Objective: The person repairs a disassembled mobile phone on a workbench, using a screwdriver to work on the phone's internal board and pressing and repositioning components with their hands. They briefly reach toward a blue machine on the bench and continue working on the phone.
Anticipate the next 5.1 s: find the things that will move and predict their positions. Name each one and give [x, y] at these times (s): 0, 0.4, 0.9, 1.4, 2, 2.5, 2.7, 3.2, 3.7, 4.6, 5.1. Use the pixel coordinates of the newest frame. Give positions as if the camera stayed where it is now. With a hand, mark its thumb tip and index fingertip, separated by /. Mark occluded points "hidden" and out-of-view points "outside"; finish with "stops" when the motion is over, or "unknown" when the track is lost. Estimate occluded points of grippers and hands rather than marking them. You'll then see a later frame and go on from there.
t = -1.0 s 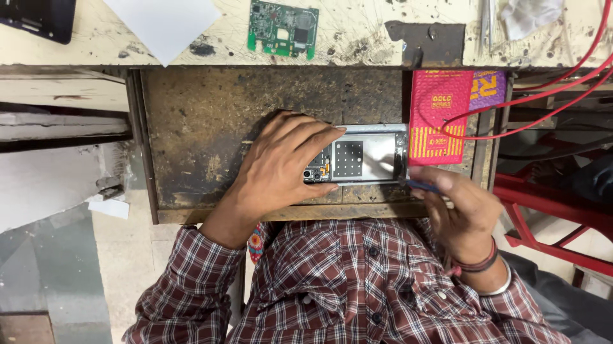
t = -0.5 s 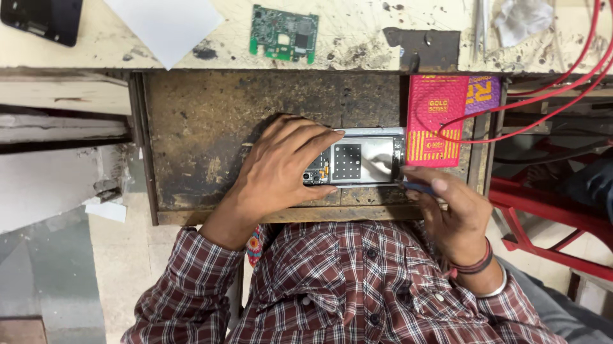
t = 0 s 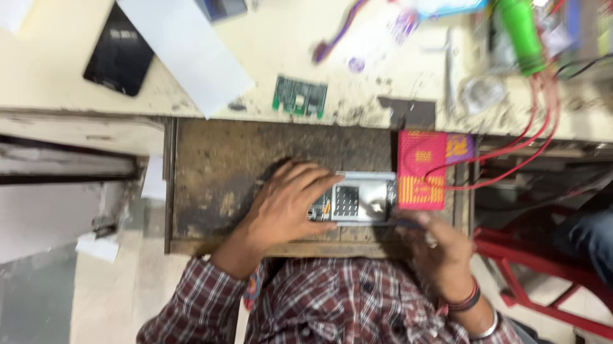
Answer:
blue screwdriver: [407, 224] [402, 222] [411, 210] [410, 200] [401, 200] [402, 197] [403, 191] [386, 176] [354, 156] [355, 160] [349, 162]
left hand: [332, 228]/[337, 175] [331, 224]/[339, 172] [326, 192]/[323, 158] [295, 159]/[290, 144] [287, 146]/[296, 134] [297, 151]/[301, 134] [300, 153]/[310, 135] [316, 140]/[324, 132] [329, 168]/[333, 142] [326, 166]/[331, 136] [324, 169]/[329, 138]
right hand: [402, 229]/[413, 213] [400, 223]/[410, 205] [404, 219]/[415, 198] [399, 204]/[416, 185] [387, 200]/[407, 177] [390, 196]/[410, 174] [389, 194]/[409, 168] [376, 186]/[392, 160] [348, 162]/[365, 136] [346, 165]/[363, 139] [342, 168]/[358, 143]

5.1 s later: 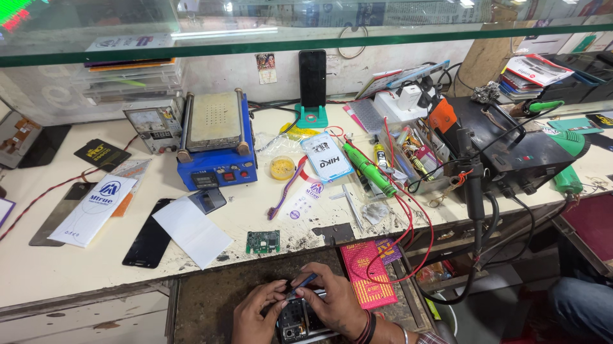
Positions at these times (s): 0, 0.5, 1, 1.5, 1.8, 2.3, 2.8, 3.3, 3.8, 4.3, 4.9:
blue screwdriver: [302, 284] [301, 288] [300, 289] [299, 288] [307, 282] [365, 283] [362, 277] [366, 289] [374, 295] [375, 291] [377, 288]
left hand: [289, 298]/[287, 272] [288, 300]/[286, 277] [288, 302]/[288, 276] [297, 304]/[285, 274] [296, 307]/[281, 273] [290, 315]/[283, 293] [293, 318]/[290, 301] [291, 315]/[289, 298] [339, 335]/[343, 308] [452, 259]/[522, 261] [423, 267]/[545, 308]
right hand: [298, 290]/[303, 267] [297, 295]/[301, 276] [297, 296]/[300, 278] [296, 294]/[299, 273] [301, 287]/[307, 265] [360, 288]/[376, 260] [355, 282]/[372, 258] [364, 293]/[378, 278] [368, 298]/[382, 283] [364, 291]/[378, 276] [365, 288]/[378, 272]

